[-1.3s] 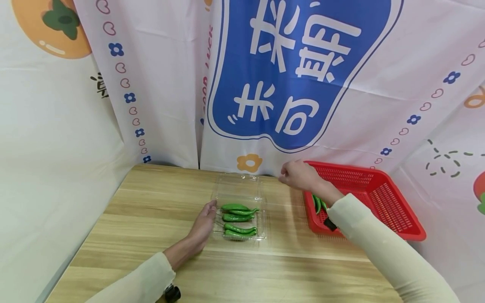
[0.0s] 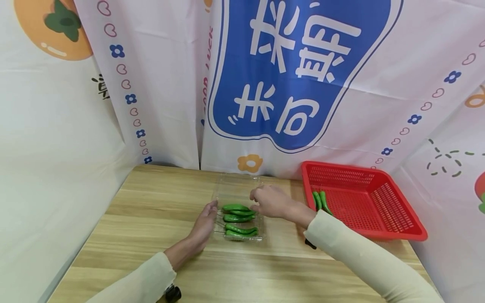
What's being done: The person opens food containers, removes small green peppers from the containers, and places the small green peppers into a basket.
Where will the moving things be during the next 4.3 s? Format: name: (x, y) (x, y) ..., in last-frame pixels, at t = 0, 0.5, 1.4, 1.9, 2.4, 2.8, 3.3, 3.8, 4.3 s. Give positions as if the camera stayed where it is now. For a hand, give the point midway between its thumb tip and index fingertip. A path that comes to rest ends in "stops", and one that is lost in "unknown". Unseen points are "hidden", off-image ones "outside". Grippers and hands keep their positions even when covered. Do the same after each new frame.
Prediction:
small green pepper: (240, 231) (240, 231) (233, 227) (232, 226) (231, 224) (230, 222) (231, 219) (231, 217) (232, 212)
right hand: (245, 205) (242, 216) (235, 227) (234, 227) (232, 226) (231, 226) (232, 224) (230, 222) (231, 218)

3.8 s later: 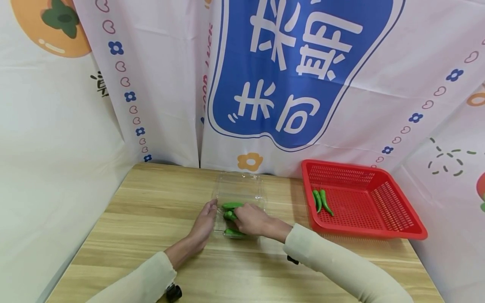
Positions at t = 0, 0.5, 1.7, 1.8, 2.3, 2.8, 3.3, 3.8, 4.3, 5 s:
small green pepper: (230, 215) (231, 211) (248, 196) (251, 195) (265, 187) (278, 182) (291, 175) (302, 173) (311, 172) (319, 174)
right hand: (230, 221) (231, 216) (245, 202) (248, 201) (262, 193) (275, 187) (287, 182) (297, 180) (308, 178) (315, 178)

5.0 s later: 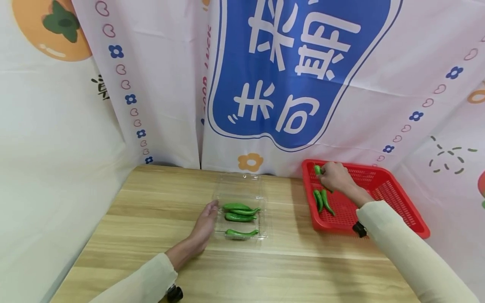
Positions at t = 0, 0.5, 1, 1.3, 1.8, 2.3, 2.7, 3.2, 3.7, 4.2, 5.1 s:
small green pepper: (320, 174) (324, 182) (327, 186) (328, 188) (330, 192) (332, 194) (332, 195) (331, 197) (328, 202) stops
right hand: (316, 178) (319, 181) (322, 183) (324, 185) (323, 188) (324, 188) (324, 191) (324, 191) (321, 192) (322, 191) (317, 180)

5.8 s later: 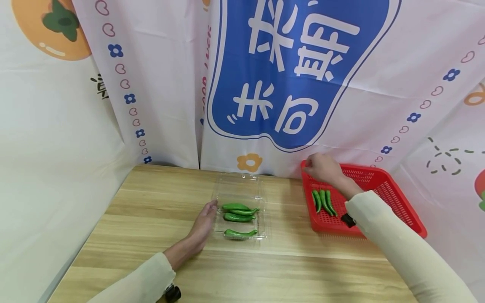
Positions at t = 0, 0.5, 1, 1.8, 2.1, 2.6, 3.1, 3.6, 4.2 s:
right hand: (300, 170) (283, 173) (266, 184) (250, 199) (246, 204) (239, 216) (233, 226) (232, 230) (232, 231)

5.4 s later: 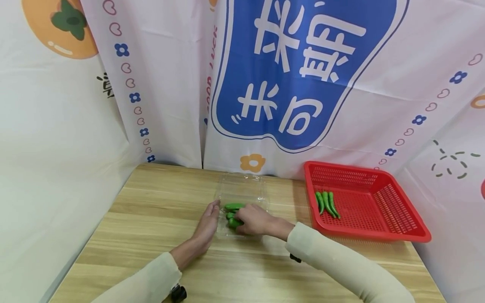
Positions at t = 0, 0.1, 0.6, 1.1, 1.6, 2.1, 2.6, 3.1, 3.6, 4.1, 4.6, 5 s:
small green pepper: (236, 224) (236, 223) (236, 217) (237, 214) (242, 210) (249, 204) (257, 199) (266, 195) (279, 188) (293, 180) (308, 173) (317, 171)
right hand: (234, 227) (234, 226) (235, 224) (234, 222) (238, 216) (241, 209) (249, 205) (258, 200) (271, 195) (285, 185) (299, 179) (309, 177)

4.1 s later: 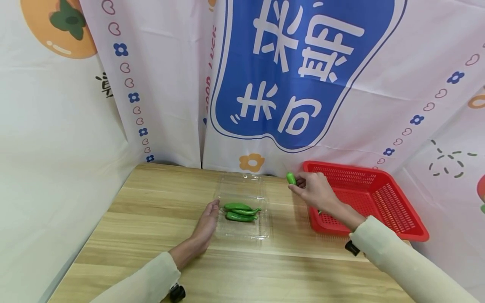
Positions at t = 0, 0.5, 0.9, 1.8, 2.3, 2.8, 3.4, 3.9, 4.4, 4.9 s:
small green pepper: (292, 180) (307, 173) (316, 171) (336, 176) (343, 180) (345, 185) (342, 190) (341, 194) (338, 198) (338, 200)
right hand: (284, 185) (298, 179) (308, 177) (325, 175) (334, 176) (334, 181) (331, 185) (329, 189) (327, 192) (326, 194)

